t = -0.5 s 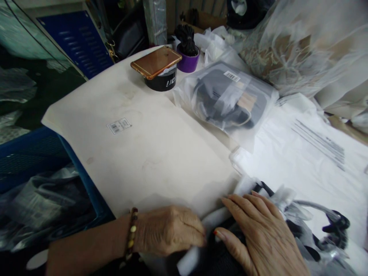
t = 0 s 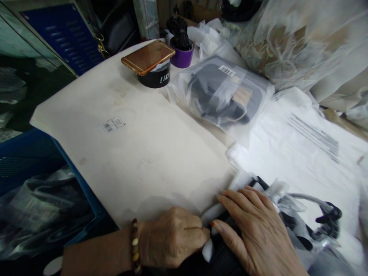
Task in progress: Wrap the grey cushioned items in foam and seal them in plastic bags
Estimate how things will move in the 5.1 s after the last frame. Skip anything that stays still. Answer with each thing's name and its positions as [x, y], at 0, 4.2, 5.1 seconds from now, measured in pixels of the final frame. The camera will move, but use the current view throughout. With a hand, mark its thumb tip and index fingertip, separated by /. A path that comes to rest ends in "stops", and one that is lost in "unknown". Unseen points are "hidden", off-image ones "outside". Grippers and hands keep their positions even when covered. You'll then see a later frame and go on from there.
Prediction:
dark grey cushioned bag with wrapped handles: [276, 238] outside outside
translucent plastic bag with printed text: [300, 157] [324, 165] [335, 162]
white foam strip: [217, 211] outside outside
left hand: [205, 243]/[205, 251] [257, 182]/[269, 164] [305, 168]/[296, 170]
right hand: [214, 221]/[215, 201] [313, 212]/[314, 216] [329, 201]/[343, 214]

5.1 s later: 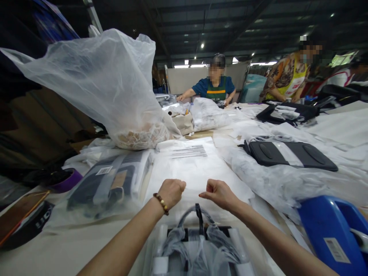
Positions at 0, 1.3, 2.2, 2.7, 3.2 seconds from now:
translucent plastic bag with printed text: [190, 170] [190, 178] [190, 179] [188, 196] [193, 193]
left hand: [179, 188]/[180, 192] [148, 192]/[145, 197] [144, 220]/[152, 219] [135, 248]/[143, 230] [134, 256]/[145, 229]

